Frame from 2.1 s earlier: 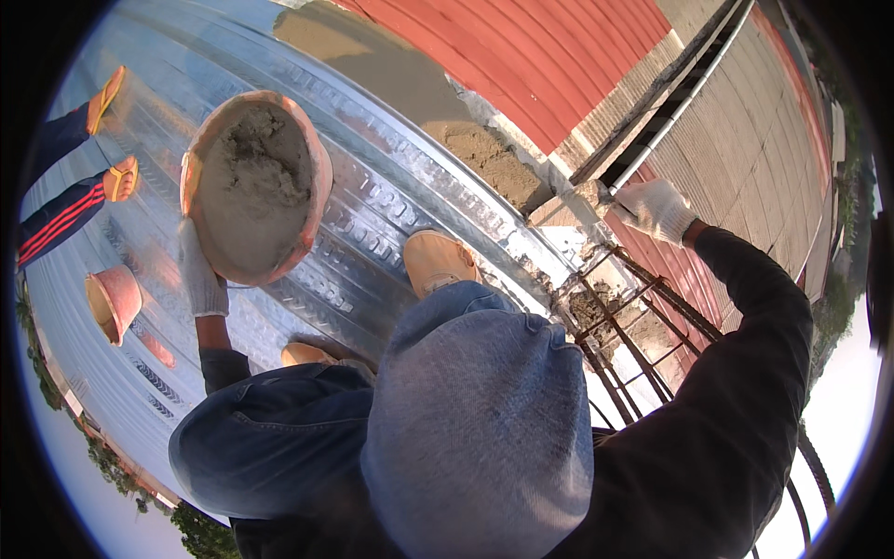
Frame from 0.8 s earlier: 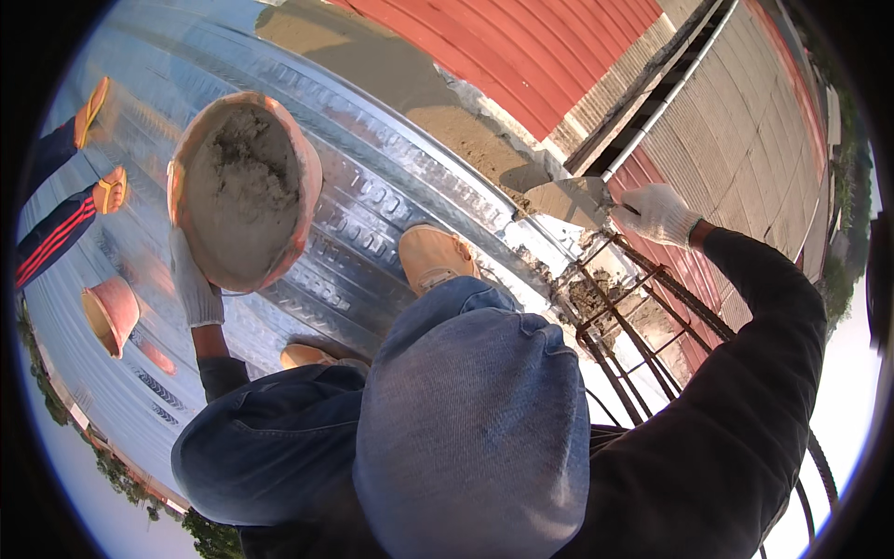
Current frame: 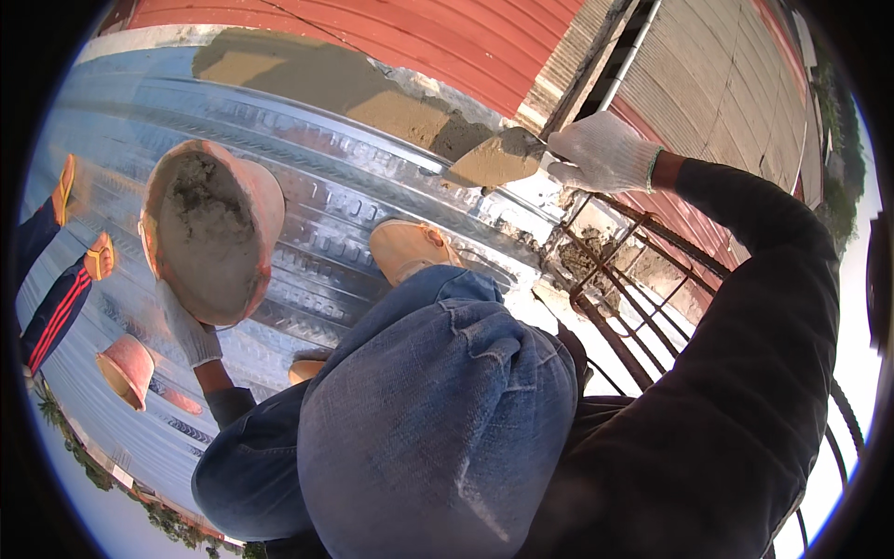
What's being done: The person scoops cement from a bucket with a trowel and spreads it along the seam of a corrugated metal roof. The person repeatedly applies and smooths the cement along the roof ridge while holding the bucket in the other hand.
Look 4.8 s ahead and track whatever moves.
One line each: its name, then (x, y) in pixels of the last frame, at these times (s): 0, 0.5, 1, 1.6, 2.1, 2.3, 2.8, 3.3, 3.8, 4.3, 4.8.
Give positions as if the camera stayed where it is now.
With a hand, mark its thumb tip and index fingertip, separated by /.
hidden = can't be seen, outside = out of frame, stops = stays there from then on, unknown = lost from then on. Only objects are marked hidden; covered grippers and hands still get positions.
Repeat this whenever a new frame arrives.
pink bucket of cement: (211, 232) (212, 229) (216, 221) (233, 216) (226, 256) (224, 252) (242, 232) (249, 226) (244, 233) (249, 251) (251, 221)
metal trowel with wooden handle: (506, 158) (524, 185) (551, 210) (305, 118) (289, 187) (281, 237) (276, 238) (507, 129) (520, 95) (516, 118) (483, 121)
left hand: (163, 287)/(169, 271) (162, 282)/(170, 268) (163, 278)/(171, 262) (175, 280)/(186, 271) (180, 295)/(201, 289) (176, 291)/(200, 281) (169, 273)/(182, 258) (173, 272)/(183, 257) (171, 277)/(183, 261) (191, 278)/(205, 267) (179, 230)/(192, 221)
right hand: (558, 163)/(582, 159) (592, 186)/(597, 183) (606, 188)/(610, 189) (406, 123)/(422, 90) (356, 190)/(384, 159) (315, 251)/(358, 225) (333, 224)/(377, 206) (576, 168)/(601, 166) (570, 170)/(587, 160) (579, 140)/(584, 127) (536, 151)/(548, 141)

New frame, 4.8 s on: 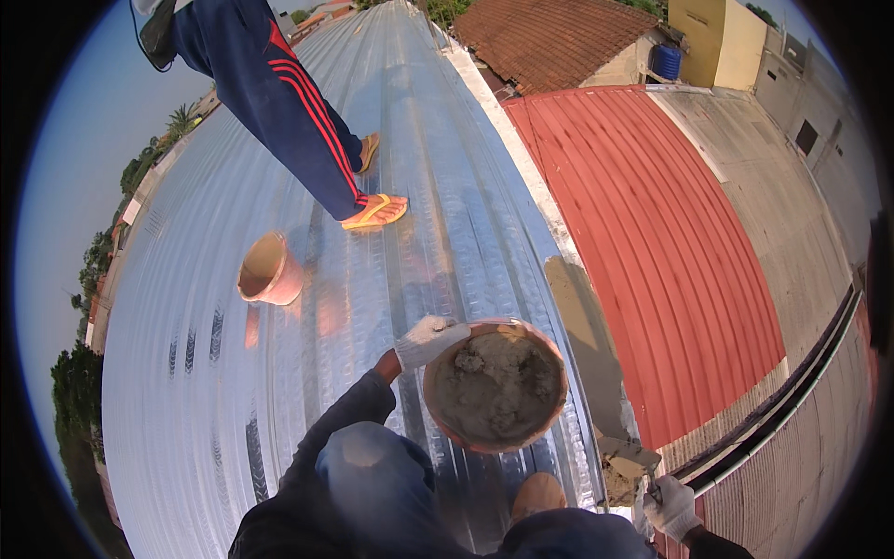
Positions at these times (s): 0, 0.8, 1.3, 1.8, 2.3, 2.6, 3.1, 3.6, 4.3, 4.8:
pink bucket of cement: (494, 387) (479, 377) (480, 380) (479, 386) (477, 385) (478, 384) (476, 382) stops
metal trowel with wooden handle: (636, 463) (653, 490) (634, 446) (620, 407) (615, 366) (628, 419) (622, 408) (617, 417) (631, 478) (620, 393)
left hand: (462, 332)/(464, 336) (445, 313)/(447, 316) (446, 315)/(448, 320) (443, 318)/(443, 321) (443, 317)/(444, 322) (440, 316)/(441, 321) stops
right hand: (646, 498)/(655, 497) (684, 500)/(695, 492) (666, 449)/(677, 441) (655, 410)/(666, 409) (646, 382)/(656, 385) (649, 439)/(661, 442) (649, 427)/(660, 430) (638, 439)/(652, 449) (655, 496)/(667, 499) (643, 417)/(651, 424)

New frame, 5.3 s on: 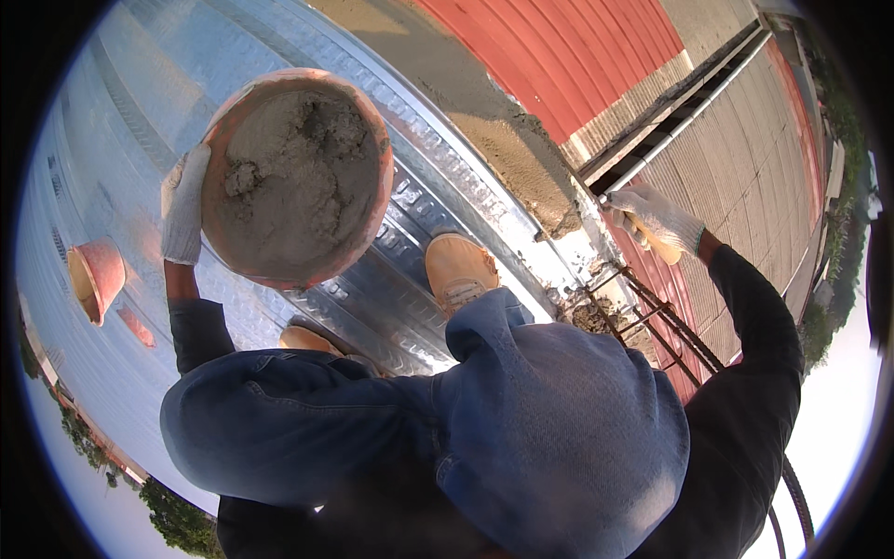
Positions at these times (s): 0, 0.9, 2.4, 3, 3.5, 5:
pink bucket of cement: (295, 179) (322, 198) (311, 184) (306, 186) stops
metal trowel with wooden handle: (624, 221) (387, 211) (490, 91) (524, 109) (465, 64) (558, 176)
left hand: (201, 150)/(214, 149) (251, 166)/(265, 177) (213, 166)/(225, 171) (215, 167)/(223, 177) (214, 168)/(221, 174) (207, 173)/(214, 176)
right hand: (613, 194)/(617, 220) (460, 265)/(490, 244) (537, 94)/(566, 109) (573, 123)/(592, 122) (515, 69)/(535, 75) (594, 197)/(616, 206)

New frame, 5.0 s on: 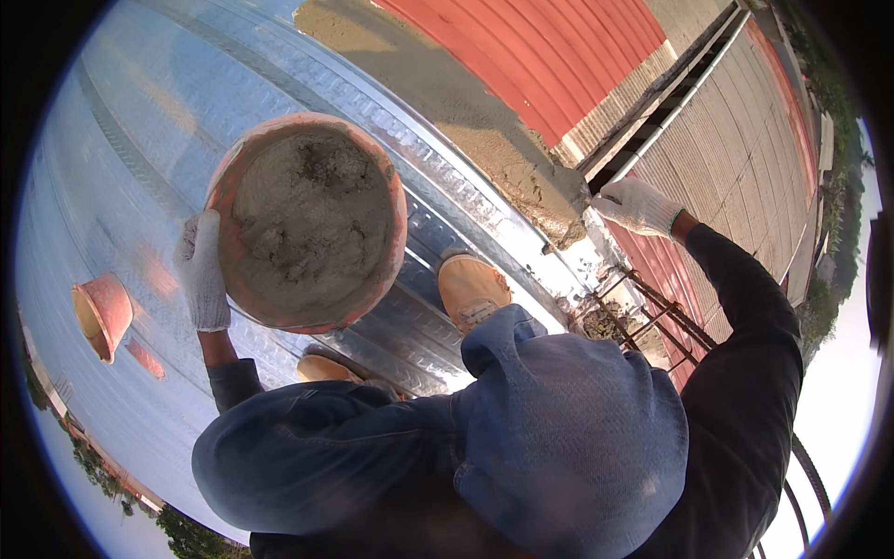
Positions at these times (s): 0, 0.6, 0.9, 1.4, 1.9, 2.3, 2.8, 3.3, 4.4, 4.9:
pink bucket of cement: (306, 224) (302, 224) (302, 221) (298, 222) (292, 221) (288, 221) (286, 223) (286, 223) (286, 221) (294, 227)
metal trowel with wooden handle: (556, 186) (551, 190) (533, 173) (581, 230) (597, 240) (576, 220) (580, 222) (576, 221) (547, 169) (503, 115)
right hand: (593, 204)/(615, 210) (593, 222)/(611, 231) (564, 204)/(579, 214) (615, 253)/(628, 254) (639, 254)/(651, 250) (619, 238)/(632, 233) (635, 229)/(644, 221) (616, 239)/(631, 239) (590, 155)/(601, 148) (545, 101)/(559, 93)

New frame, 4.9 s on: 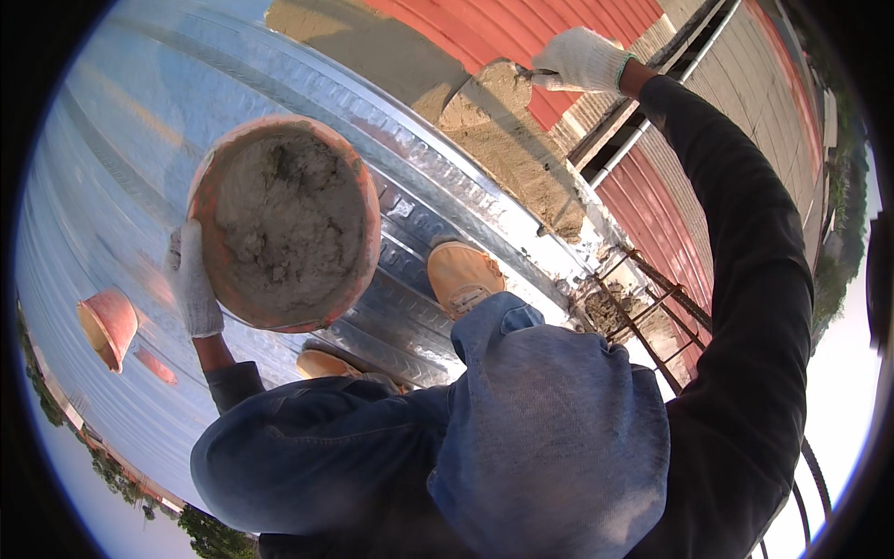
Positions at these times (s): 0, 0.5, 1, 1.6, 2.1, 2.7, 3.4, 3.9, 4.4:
pink bucket of cement: (284, 224) (293, 228) (293, 222) (292, 214) (279, 217) (282, 217) (299, 239) (296, 246) (300, 220)
metal trowel with wooden handle: (492, 94) (403, 38) (526, 143) (597, 207) (522, 154) (574, 181) (379, 196) (326, 267) (290, 237)
left hand: (187, 225)/(200, 225) (190, 229)/(203, 230) (191, 225)/(202, 225) (193, 218)/(202, 218) (188, 223)/(198, 220) (198, 221)/(203, 216) (228, 242)/(228, 220) (217, 260)/(216, 241) (217, 215)/(228, 203)
right hand: (535, 77)/(550, 67) (454, 32)/(476, 31) (575, 148)/(594, 148) (639, 218)/(657, 219) (577, 161)/(593, 153) (629, 197)/(644, 187) (456, 224)/(494, 201) (395, 279)/(426, 243) (360, 245)/(407, 230)

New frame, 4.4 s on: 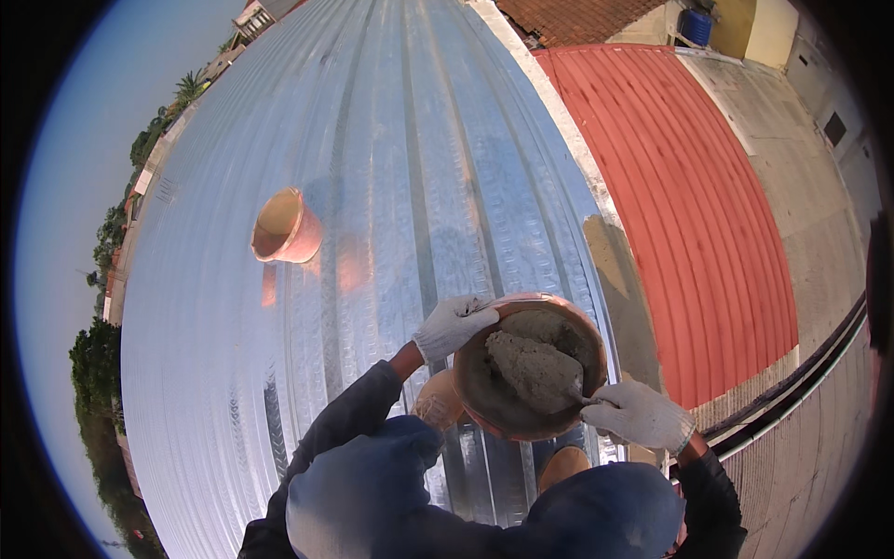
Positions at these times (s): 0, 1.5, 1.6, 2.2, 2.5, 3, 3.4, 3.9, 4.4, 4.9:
pink bucket of cement: (529, 366) (503, 333) (499, 333) (523, 359) (530, 366) stops
metal trowel with wooden handle: (545, 376) (649, 512) (647, 514) (653, 509) (652, 519) (662, 513) stops
left hand: (494, 313)/(493, 309) (529, 257)/(527, 261) (519, 252)/(517, 257) (530, 289)/(527, 292) (545, 302)/(540, 301) (553, 301)/(539, 303) (553, 304)/(541, 306) stops
right hand: (588, 412)/(598, 422) (637, 528)/(633, 519) (631, 524)/(625, 512) (625, 520)/(611, 517) (628, 521)/(618, 520) (638, 502)/(628, 502) (639, 499)/(629, 498) stops

